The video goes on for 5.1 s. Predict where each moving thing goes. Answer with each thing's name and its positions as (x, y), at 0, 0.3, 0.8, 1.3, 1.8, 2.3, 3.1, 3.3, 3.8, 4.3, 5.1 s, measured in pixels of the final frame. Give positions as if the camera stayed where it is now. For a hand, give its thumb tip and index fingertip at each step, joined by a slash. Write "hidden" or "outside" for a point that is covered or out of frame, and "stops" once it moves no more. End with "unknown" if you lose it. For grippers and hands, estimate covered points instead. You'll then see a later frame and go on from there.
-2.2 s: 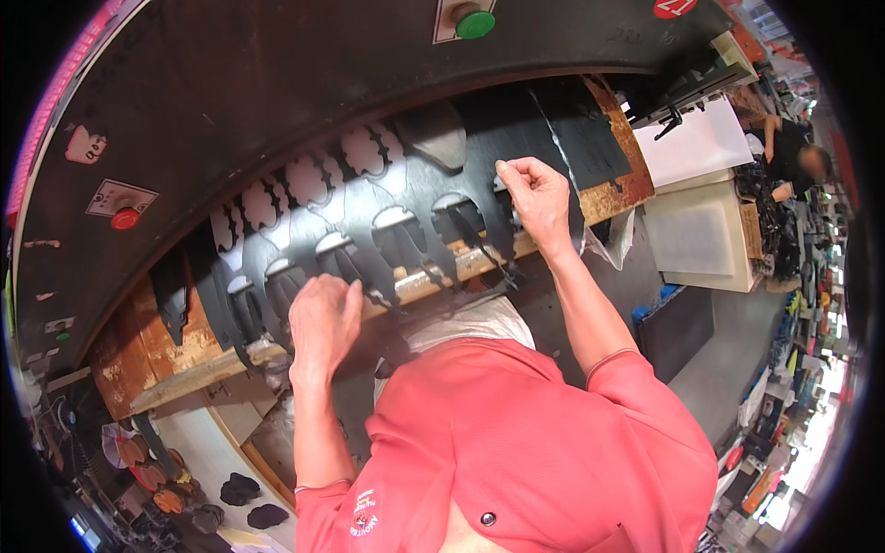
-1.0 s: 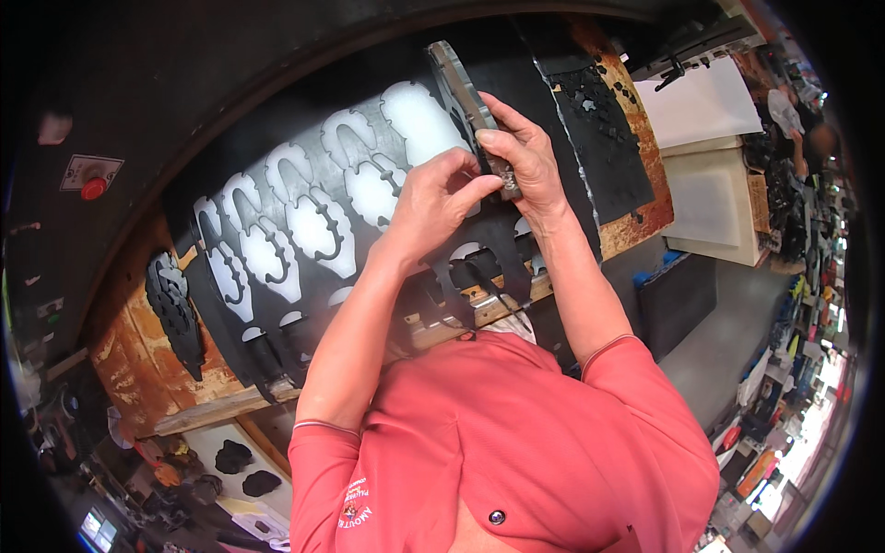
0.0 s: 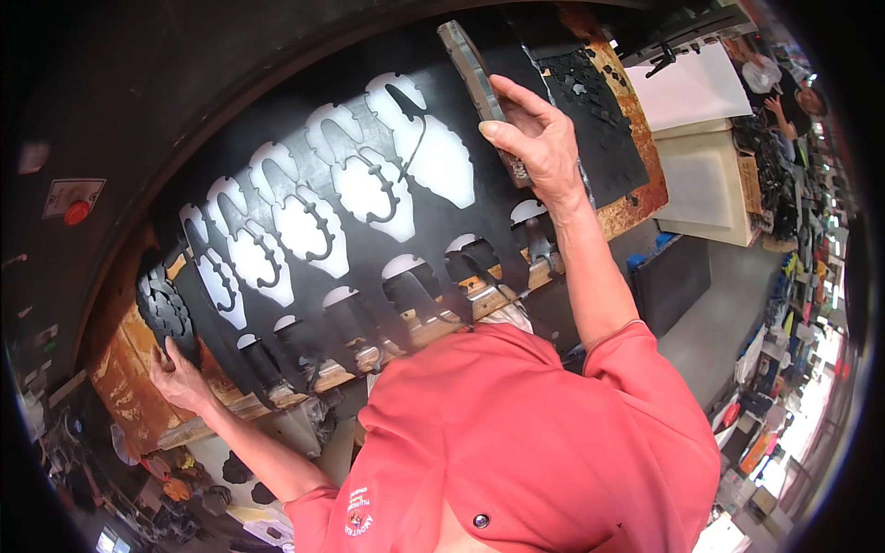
sole-shaped metal cutting die: (484, 101) (479, 100) (452, 118) (449, 119) (451, 125) (455, 141) (477, 170) stops
large black sheet with cutouts: (353, 228) (353, 228) (379, 225) (365, 225) (369, 219) (366, 233) (367, 224) (371, 220) (400, 236) (401, 238) (370, 222)
worn wooden sliding press table: (359, 270) (359, 270) (359, 270) (359, 270) (371, 259) (369, 274) (370, 273) (370, 273) (385, 268) (386, 271) (369, 273)
black scalloped cut piece: (166, 311) (172, 330) stops
left hand: (164, 342)/(151, 349) (314, 253)/(281, 213) (279, 258)/(246, 224) (281, 267)/(248, 235) (261, 277)/(235, 248) (261, 299)/(248, 277) (393, 288)/(389, 310) (399, 287)/(394, 311) (394, 283)/(388, 306) (395, 281)/(386, 305) (406, 292)/(392, 314)
right hand: (486, 127)/(492, 87) (475, 151)/(491, 101) (449, 159)/(464, 95) (461, 174)/(467, 114) (453, 175)/(483, 110) (453, 190)/(477, 114) (479, 189)/(506, 134) (485, 188)/(512, 135) (532, 170)/(541, 170) (509, 219)/(516, 222) (513, 210)/(521, 215)

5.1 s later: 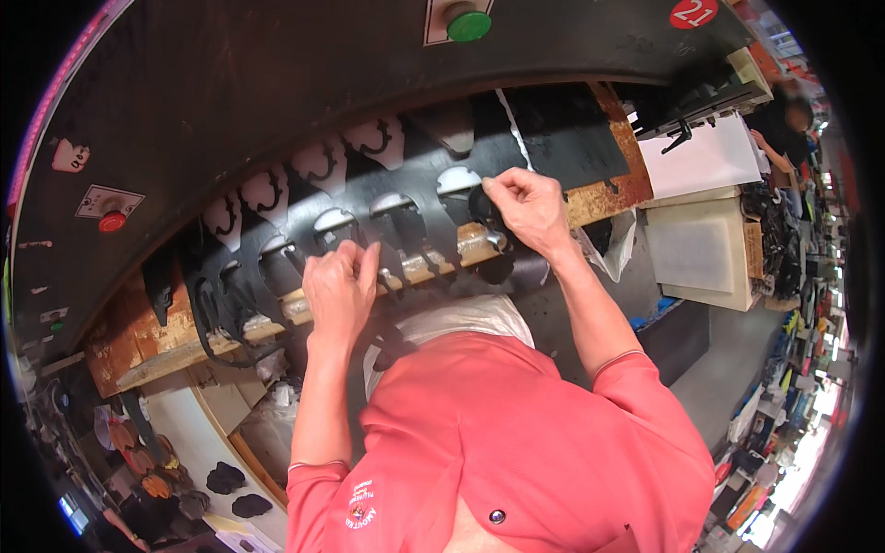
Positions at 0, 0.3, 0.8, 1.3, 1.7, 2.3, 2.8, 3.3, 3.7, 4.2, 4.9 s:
sole-shaped metal cutting die: (449, 127) (432, 104) (466, 84) (479, 78) (479, 81) (487, 84) (487, 82) (495, 77) (588, 35) (521, 77) (484, 57)
large black sheet with cutouts: (359, 194) (350, 181) (350, 181) (350, 181) (350, 181) (350, 181) (350, 181) (350, 181) (370, 181) (362, 177) (352, 170)
worn wooden sliding press table: (348, 235) (313, 215) stops
black scalloped cut piece: hidden hidden hidden (468, 96) (402, 120) (166, 240) (170, 247) (162, 251) stops
left hand: (376, 246)/(360, 268) (365, 173)/(361, 180) (415, 129)/(406, 104) (486, 130)/(477, 119) (378, 127)/(386, 130) (166, 252)/(174, 255) (154, 267)/(141, 269) (325, 184)/(298, 145) (317, 189)/(295, 147) (331, 194)/(303, 152) (381, 206)/(343, 167)
right hand: (486, 184)/(494, 192) (424, 145)/(446, 90) (474, 112)/(478, 83) (486, 93)/(482, 78) (489, 97)/(486, 81) (508, 100)/(500, 80) (511, 100)/(505, 79) (524, 84)/(499, 76) (652, 71)/(580, 23) (514, 96)/(535, 79) (494, 99)/(504, 62)

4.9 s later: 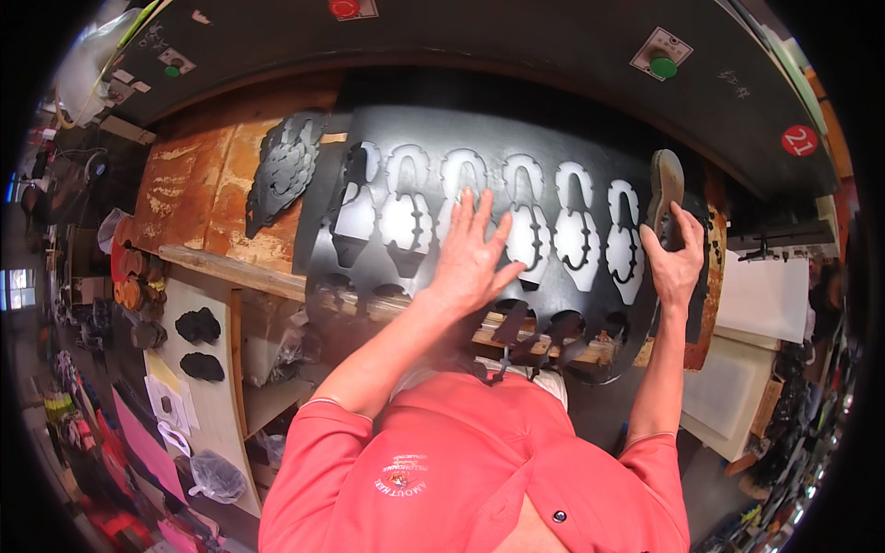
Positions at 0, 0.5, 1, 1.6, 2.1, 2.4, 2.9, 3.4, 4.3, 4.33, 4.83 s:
sole-shaped metal cutting die: (665, 200) (646, 240) (649, 274) (658, 272) (659, 268) (647, 253) (502, 181) (438, 152) (410, 163) stops
large black sheet with cutouts: (505, 214) (500, 186) (517, 198) (497, 204) (494, 199) (497, 203) (497, 203) (497, 203) (497, 203) (497, 203) (500, 225)
worn wooden sliding press table: (442, 214) (442, 214) (442, 214) (442, 214) (442, 214) (442, 214) (442, 214) (442, 214) (420, 222) (423, 223) (438, 227)
left hand: (517, 266)/(506, 214) (449, 237)/(439, 201) (397, 221)/(375, 184) (395, 236)/(378, 204) (387, 219)/(373, 190) (383, 218)/(373, 192) (378, 228)/(373, 195) (377, 231)/(376, 197) (358, 268)/(359, 267) (363, 270)/(360, 272) (371, 254)/(362, 266)
right hand: (649, 232)/(672, 205) (627, 269)/(652, 243) (627, 300)/(657, 271) (637, 304)/(663, 272) (640, 299)/(663, 269) (626, 286)/(652, 256) (475, 227)/(493, 181) (406, 202)/(426, 155) (462, 210)/(476, 187) (469, 210)/(480, 192) (675, 186)/(663, 186)

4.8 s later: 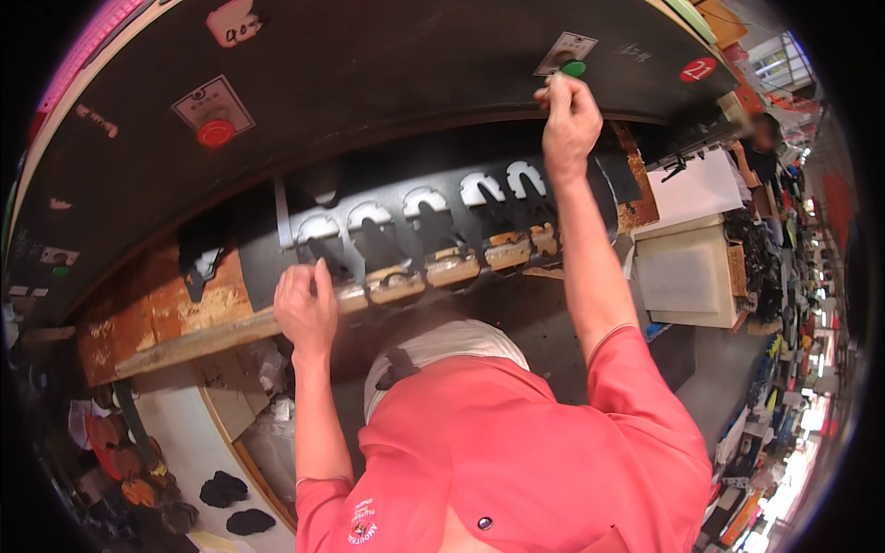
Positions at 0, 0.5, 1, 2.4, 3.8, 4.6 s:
sole-shaped metal cutting die: (318, 184) hidden hidden (355, 151) (358, 150) (367, 159)
large black sheet with cutouts: (426, 182) (423, 202) (424, 195) (428, 180) stops
worn wooden sliding press table: (366, 235) (360, 245) (356, 242) (316, 209) (316, 209) (354, 213)
black scalloped cut piece: hidden hidden hidden (329, 147) (213, 215) (213, 215)
left hand: (321, 264)/(316, 280) (324, 259)/(317, 280) (333, 260)/(324, 282) (379, 194)/(356, 170) (230, 239)/(215, 232) (338, 281)/(339, 293)
right hand: (550, 80)/(542, 88) (505, 178)/(507, 188) (511, 180)/(512, 190) (356, 155)/(354, 138) (359, 166)/(363, 137) (397, 183)/(408, 158)

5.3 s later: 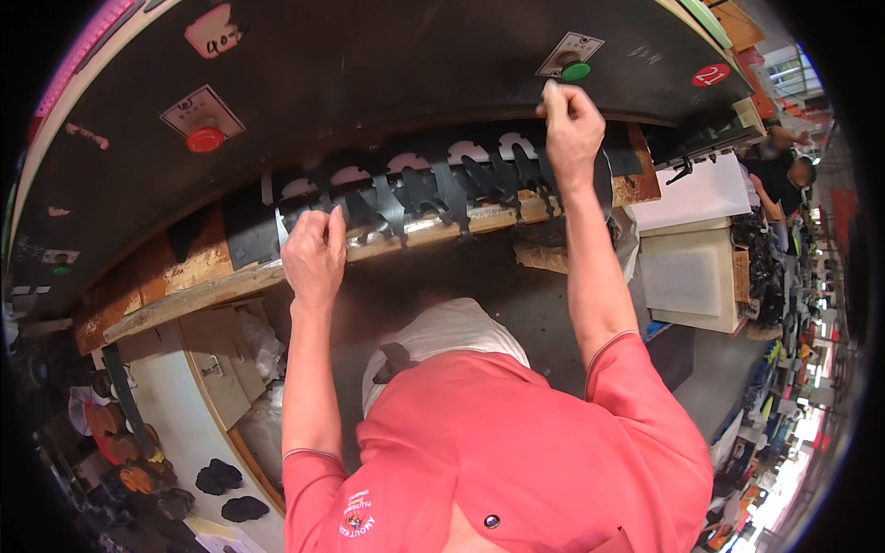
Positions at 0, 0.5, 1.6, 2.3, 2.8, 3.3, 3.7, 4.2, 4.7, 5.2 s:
sole-shaped metal cutting die: hidden hidden (366, 95) (398, 88) (401, 88) (406, 88) (402, 87) (419, 81) (407, 92) (416, 110)
large black sheet with cutouts: (429, 173) (430, 170) (399, 101) (399, 101) (399, 101) (399, 101) (399, 101) (399, 101) (399, 101) (434, 147)
worn wooden sliding press table: (366, 214) (365, 213) (340, 184) (340, 184) (340, 184) (340, 184) (340, 184) (340, 184) (340, 184) (363, 204)
black scalloped cut piece: hidden hidden hidden (374, 81) (380, 83) (253, 126) (203, 166) stops
left hand: (337, 212)/(326, 231) (338, 213)/(327, 232) (346, 171)/(337, 142) (400, 123)/(402, 122) (402, 110)/(400, 118) (253, 146)/(261, 151) (195, 191)/(192, 202) (344, 166)/(319, 129) (331, 163)/(314, 131) (379, 228)/(369, 233)
right hand: (544, 86)/(540, 101) (501, 153)/(505, 165) (367, 139)/(374, 94) (401, 92)/(405, 81) (409, 90)/(408, 82) (418, 92)/(415, 83) (408, 98)/(411, 82) (409, 110)/(427, 81) (404, 135)/(415, 89) (437, 100)/(455, 80)

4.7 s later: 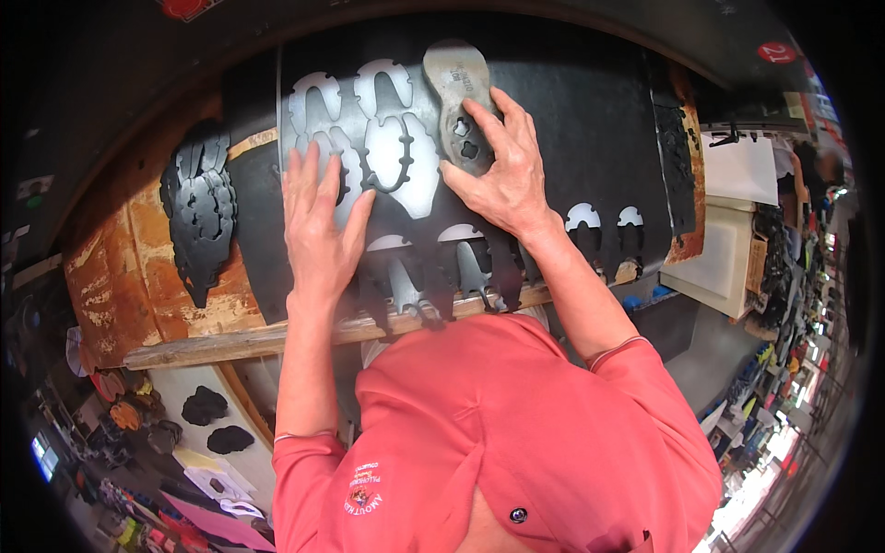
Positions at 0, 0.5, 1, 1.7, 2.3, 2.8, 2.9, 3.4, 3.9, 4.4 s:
sole-shaped metal cutting die: (460, 108) (472, 140) hidden hidden (460, 125) (496, 110) (496, 111) (537, 108) (536, 107) (504, 128)
large black sheet with cutouts: (467, 180) (493, 204) (486, 229) (477, 212) (473, 182) stops
worn wooden sliding press table: (376, 207) (395, 220) (409, 236) (403, 236) (380, 207) stops
black scalloped cut piece: hidden hidden hidden hidden hidden (464, 135) (464, 135) (475, 124) (283, 131) (327, 172)
left hand: (360, 197)/(336, 160) (419, 276)/(410, 288) (404, 261)/(392, 279) (408, 262)/(393, 279) (429, 210)/(419, 187) (445, 200)/(432, 161) (454, 182)/(435, 140) (450, 116)/(440, 118) (226, 117)/(243, 115) (272, 153)/(286, 147)
right hand: (452, 163)/(472, 103) (503, 131)/(527, 101) (604, 178)/(604, 184) (568, 200)/(569, 207) (443, 161)/(473, 96) (494, 155)/(502, 98) (494, 152)/(502, 97) (560, 128)/(532, 89) (561, 135)/(532, 92) (496, 184)/(515, 133)

